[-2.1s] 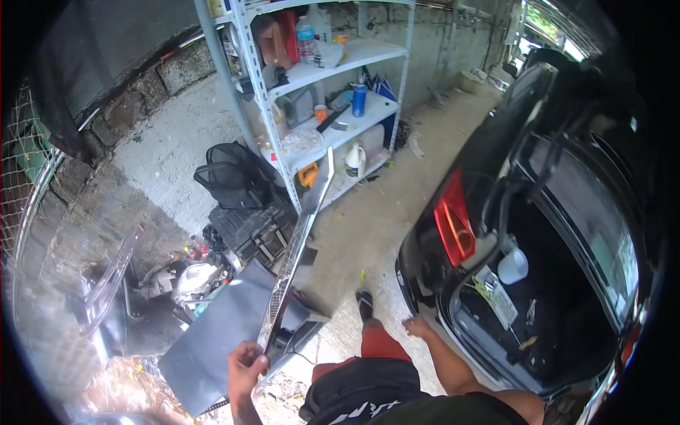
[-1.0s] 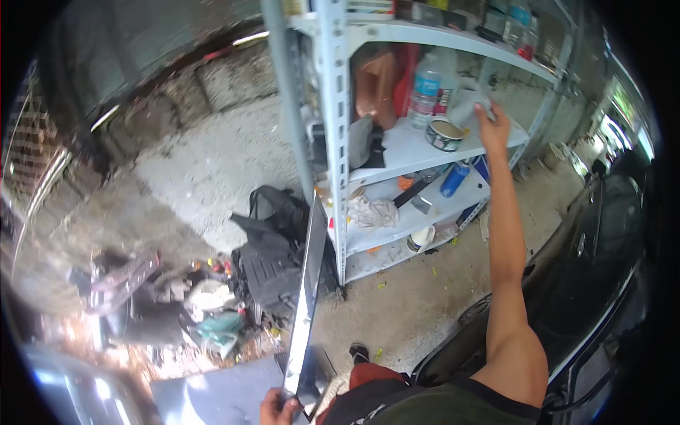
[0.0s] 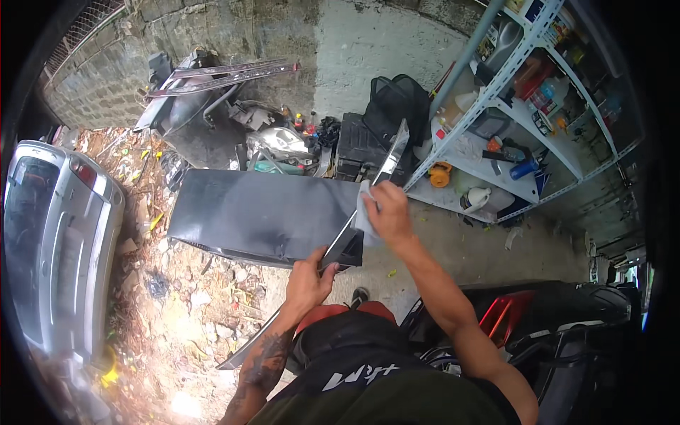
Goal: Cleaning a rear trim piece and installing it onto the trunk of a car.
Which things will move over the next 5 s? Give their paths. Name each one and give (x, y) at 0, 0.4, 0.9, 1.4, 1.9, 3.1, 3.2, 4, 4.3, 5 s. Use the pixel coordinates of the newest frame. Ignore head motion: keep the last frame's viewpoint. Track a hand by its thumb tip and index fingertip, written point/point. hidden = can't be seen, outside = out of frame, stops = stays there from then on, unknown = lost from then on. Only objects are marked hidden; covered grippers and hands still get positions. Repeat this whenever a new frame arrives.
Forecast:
long chrome trunk trim with wire: (336, 246) (342, 259) (359, 272) (372, 269) (373, 273) (367, 240) (337, 233) hidden hidden (264, 249)
light grey cloth: (364, 208) (381, 215) (424, 201) (412, 230) (425, 230) (352, 285) (350, 290) (330, 300) (326, 297) (378, 324)
left hand: (333, 266)/(323, 250) (332, 285)/(327, 269) (348, 300)/(341, 280) (355, 300)/(351, 281) (358, 301)/(353, 286) (357, 276)/(353, 259) (332, 266)/(328, 251) (246, 328)/(237, 327) (242, 316)/(236, 315) (281, 303)/(267, 306)
right hand: (366, 203)/(370, 199) (384, 207)/(388, 204) (428, 187)/(436, 186) (419, 216)/(435, 208) (437, 212)/(437, 207) (379, 271)/(380, 264) (373, 302)/(375, 299) (329, 315)/(329, 313) (324, 305)/(323, 303) (377, 323)/(376, 318)

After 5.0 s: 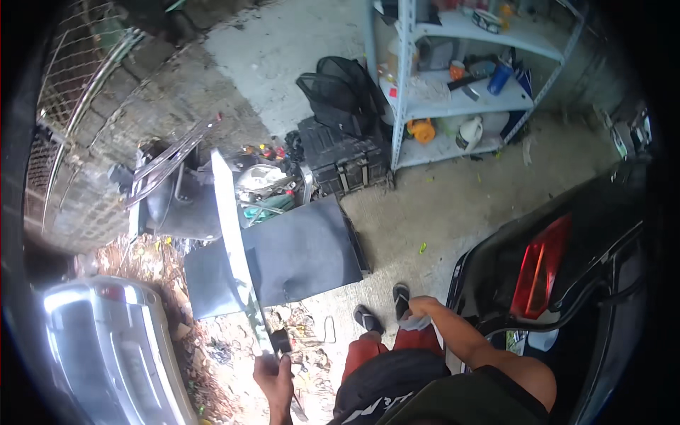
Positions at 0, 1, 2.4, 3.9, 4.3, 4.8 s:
long chrome trunk trim with wire: (255, 317) (357, 288) (200, 241) (231, 280) (229, 294) (249, 297)
light grey cloth: (415, 320) (386, 223) (235, 216) (328, 276) (306, 288) (313, 284)
left hand: (288, 357)/(278, 363) (351, 323)/(334, 326) (204, 274)/(212, 252) (194, 287)/(195, 280) (181, 303)/(181, 294) (198, 306)/(207, 295)
right hand: (414, 318)/(413, 312) (405, 179)/(424, 154) (265, 260)/(211, 245) (332, 287)/(332, 279) (320, 308)/(312, 295) (302, 314)/(292, 290)

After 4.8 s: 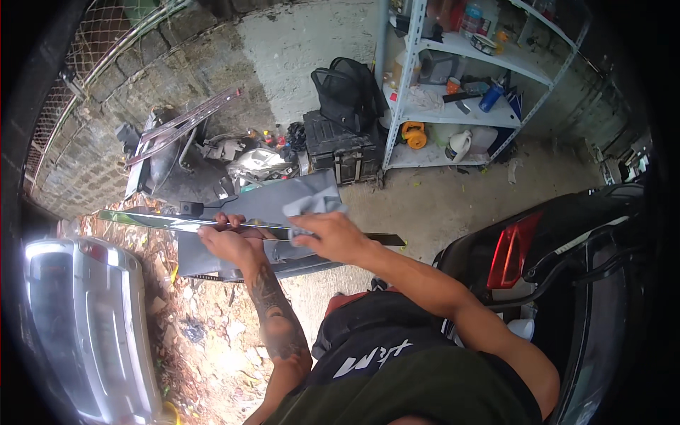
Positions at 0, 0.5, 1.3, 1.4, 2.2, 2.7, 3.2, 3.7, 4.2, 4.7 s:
long chrome trunk trim with wire: (250, 228) (236, 246) (217, 257) (206, 273) (187, 243) (235, 194) (267, 180) (295, 165) (317, 167) (337, 148)
light grey cloth: (313, 212) (347, 242) (335, 219) (356, 238) (337, 262) (287, 229) (365, 147) (444, 67) (477, 27) (475, 25)
left hand: (200, 230)/(211, 221) (173, 252)/(185, 242) (166, 259)/(168, 255) (154, 271)/(158, 260) (178, 252)/(201, 243) (240, 215)/(252, 211) (264, 202)/(272, 216) (285, 194)/(283, 201) (310, 187)/(307, 200) (325, 163)/(322, 179)
right hand: (298, 242)/(293, 219) (351, 249)/(343, 235) (355, 246)/(348, 229) (374, 251)/(366, 238) (366, 251)/(361, 242) (286, 264)/(286, 258) (363, 174)/(365, 169) (435, 106)/(436, 98) (491, 41)/(497, 43) (398, 245)/(397, 250)

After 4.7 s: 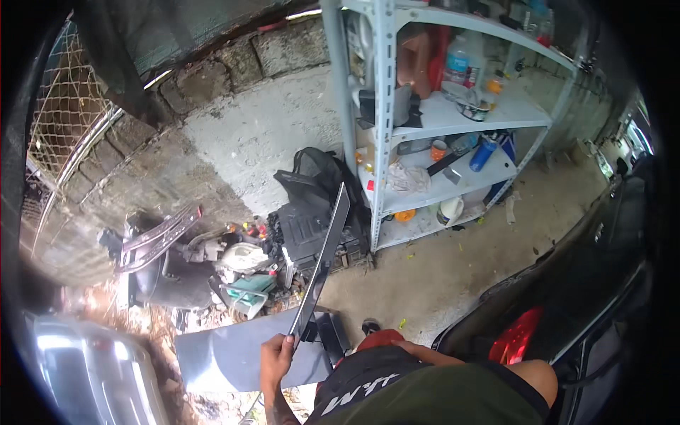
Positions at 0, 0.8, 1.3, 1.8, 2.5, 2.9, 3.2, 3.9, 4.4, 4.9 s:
long chrome trunk trim with wire: (304, 311) (348, 415) outside outside outside outside hidden hidden hidden hidden
left hand: (293, 336)/(293, 348) outside/(298, 420) outside outside outside unknown
right hand: (391, 343)/(391, 344) outside outside outside outside outside unknown

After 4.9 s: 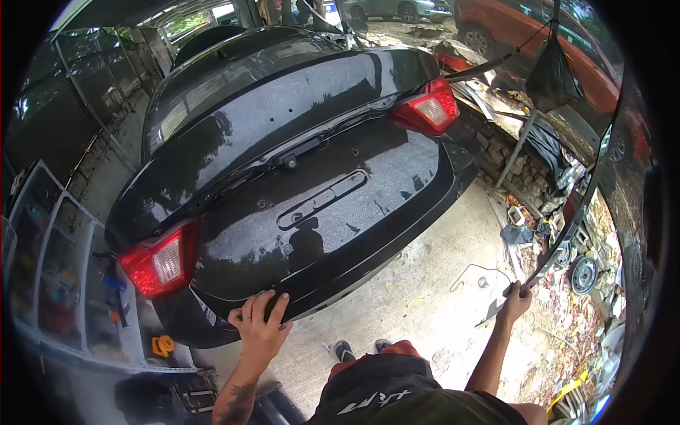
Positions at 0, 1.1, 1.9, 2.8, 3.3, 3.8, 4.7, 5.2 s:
long chrome trunk trim with wire: (547, 260) (541, 308) (526, 282) (527, 277) (437, 287) (389, 351) (344, 408) (322, 409)
black car trunk lid: (303, 175) (326, 209) (314, 215) stops
left hand: (285, 322)/(285, 298) (303, 311)/(320, 295) outside outside (461, 339)/(464, 305) (440, 359)/(440, 355) (379, 403)/(374, 396) (364, 404)/(356, 401)
right hand: (518, 282)/(518, 286) (508, 320)/(508, 327) (497, 294)/(496, 298) (507, 291)/(507, 288) (474, 332)/(479, 332) (446, 363)/(449, 347) (456, 317)/(458, 317) (391, 280)/(384, 267)

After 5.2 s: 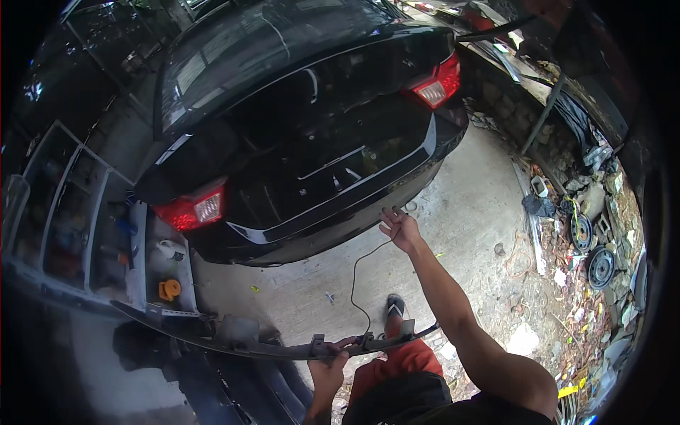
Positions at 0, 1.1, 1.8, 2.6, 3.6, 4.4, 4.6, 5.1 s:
long chrome trunk trim with wire: (297, 352) (254, 293) (315, 179) (315, 185) (306, 183) (289, 132) (284, 115) (273, 68)
black car trunk lid: (313, 143) (288, 74) (290, 78) (289, 73) (289, 76) (287, 77) (289, 74) (284, 64)
left hand: (347, 353)/(337, 348) (124, 324)/(137, 311) (166, 221)/(185, 210) (185, 222)/(189, 215) (183, 230)/(187, 222) (193, 162)/(205, 151) (198, 145)/(216, 140) (191, 90)/(200, 91)
right hand: (396, 220)/(391, 206) (409, 138)/(389, 152) (388, 148)/(382, 144) (407, 133)/(399, 141) (399, 135)/(392, 139) (404, 134)/(385, 151) (406, 132)/(386, 151) (404, 128)/(390, 151)

